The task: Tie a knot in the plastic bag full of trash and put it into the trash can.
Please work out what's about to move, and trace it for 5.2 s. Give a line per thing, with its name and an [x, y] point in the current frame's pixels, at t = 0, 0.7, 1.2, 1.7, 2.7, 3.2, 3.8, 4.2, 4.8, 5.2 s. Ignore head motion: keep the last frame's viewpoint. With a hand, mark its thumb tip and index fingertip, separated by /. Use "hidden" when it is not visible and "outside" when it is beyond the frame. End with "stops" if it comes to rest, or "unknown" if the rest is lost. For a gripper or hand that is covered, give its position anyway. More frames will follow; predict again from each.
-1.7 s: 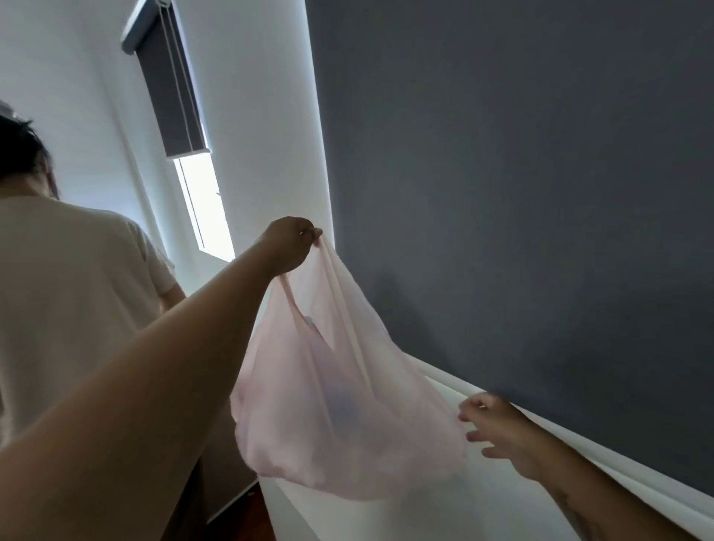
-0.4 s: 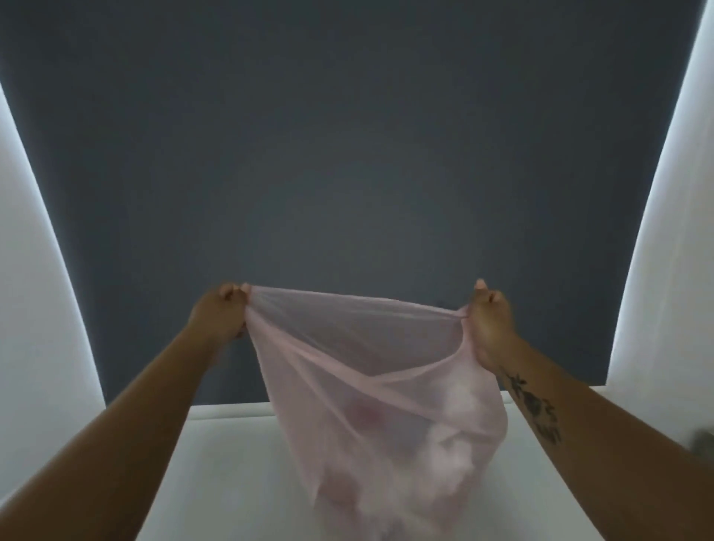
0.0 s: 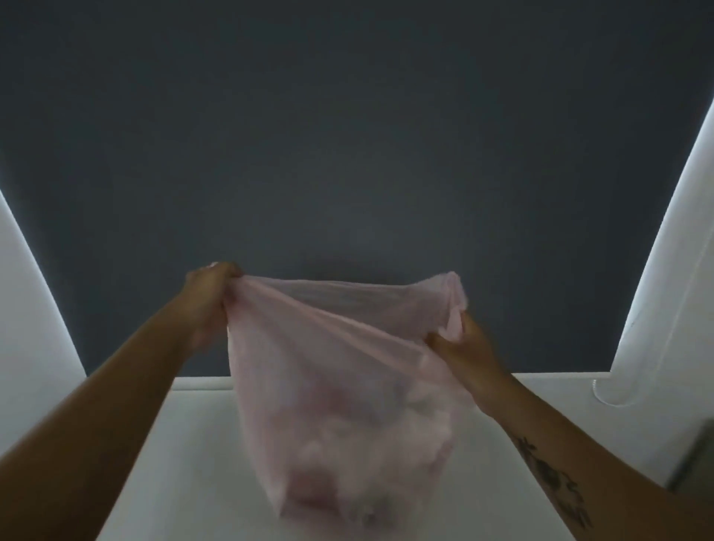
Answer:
pink plastic bag of trash: [348, 402] [340, 373] [357, 378] [363, 379] [353, 375] [368, 387] [381, 398] [385, 394] [383, 394] [380, 387]
left hand: [241, 273]/[244, 277] [244, 285]/[247, 294] [306, 304]/[281, 310] [285, 248]/[279, 260] [260, 276]/[250, 295] [313, 309]/[260, 285] [318, 328]/[327, 328] [301, 327]/[306, 331] [295, 300]/[287, 322] [261, 286]/[278, 291]
right hand: [424, 327]/[434, 319] [447, 257]/[438, 273] [443, 241]/[440, 260] [468, 263]/[466, 267] [465, 269]/[457, 268] [444, 262]/[441, 266] [425, 290]/[441, 287] [437, 304]/[451, 313] [438, 310]/[453, 305] [474, 278]/[459, 284]

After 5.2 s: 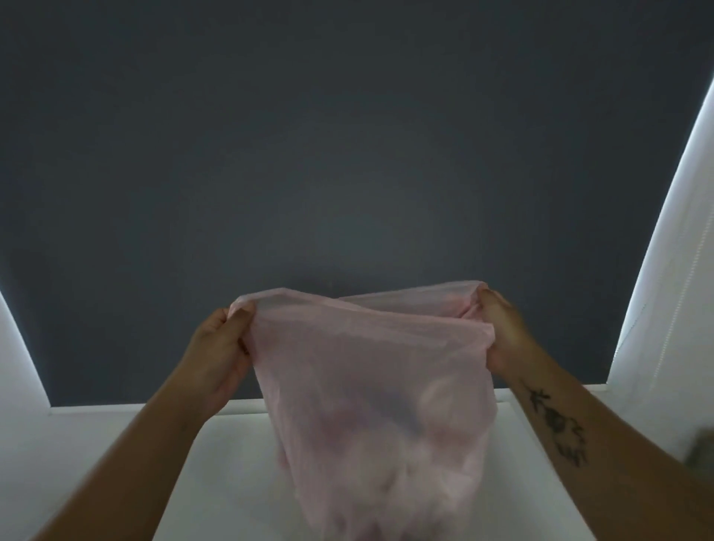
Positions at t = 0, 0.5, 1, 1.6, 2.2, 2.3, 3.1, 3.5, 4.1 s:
pink plastic bag of trash: [377, 413] [376, 424] [379, 428] [374, 450] [372, 463] [373, 465] [390, 449] [376, 450] [384, 485]
left hand: [245, 304]/[264, 309] [267, 307]/[269, 318] [300, 341]/[317, 336] [333, 356]/[335, 361] [328, 364]/[338, 356] [347, 379]/[347, 371] [311, 368]/[326, 361] [311, 337]/[336, 341] [369, 375]/[373, 375]
right hand: [472, 292]/[457, 299] [425, 360]/[457, 313] [470, 312]/[446, 321] [435, 328]/[419, 342] [456, 364]/[438, 384] [427, 370]/[428, 380] [445, 338]/[421, 348] [438, 337]/[436, 359] [409, 355]/[399, 375]

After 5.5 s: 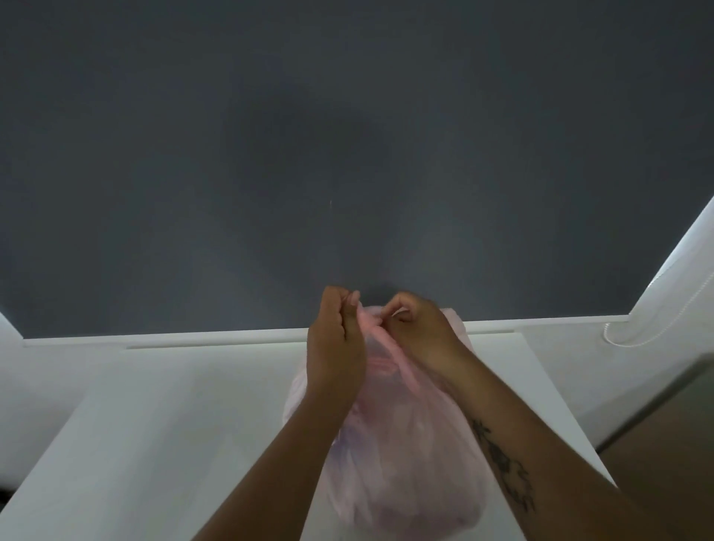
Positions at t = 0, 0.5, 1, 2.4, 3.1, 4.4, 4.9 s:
pink plastic bag of trash: [399, 441] [401, 440] [397, 436] [389, 392] [397, 401] outside outside
left hand: [346, 295]/[356, 313] [363, 290]/[359, 310] [366, 287]/[360, 307] [304, 308]/[308, 324] [364, 345]/[372, 337] [646, 535]/[649, 539] outside
right hand: [379, 310]/[380, 321] [384, 354]/[380, 373] [385, 327]/[380, 340] [452, 316]/[455, 323] [444, 366]/[432, 346] outside/[697, 535] outside

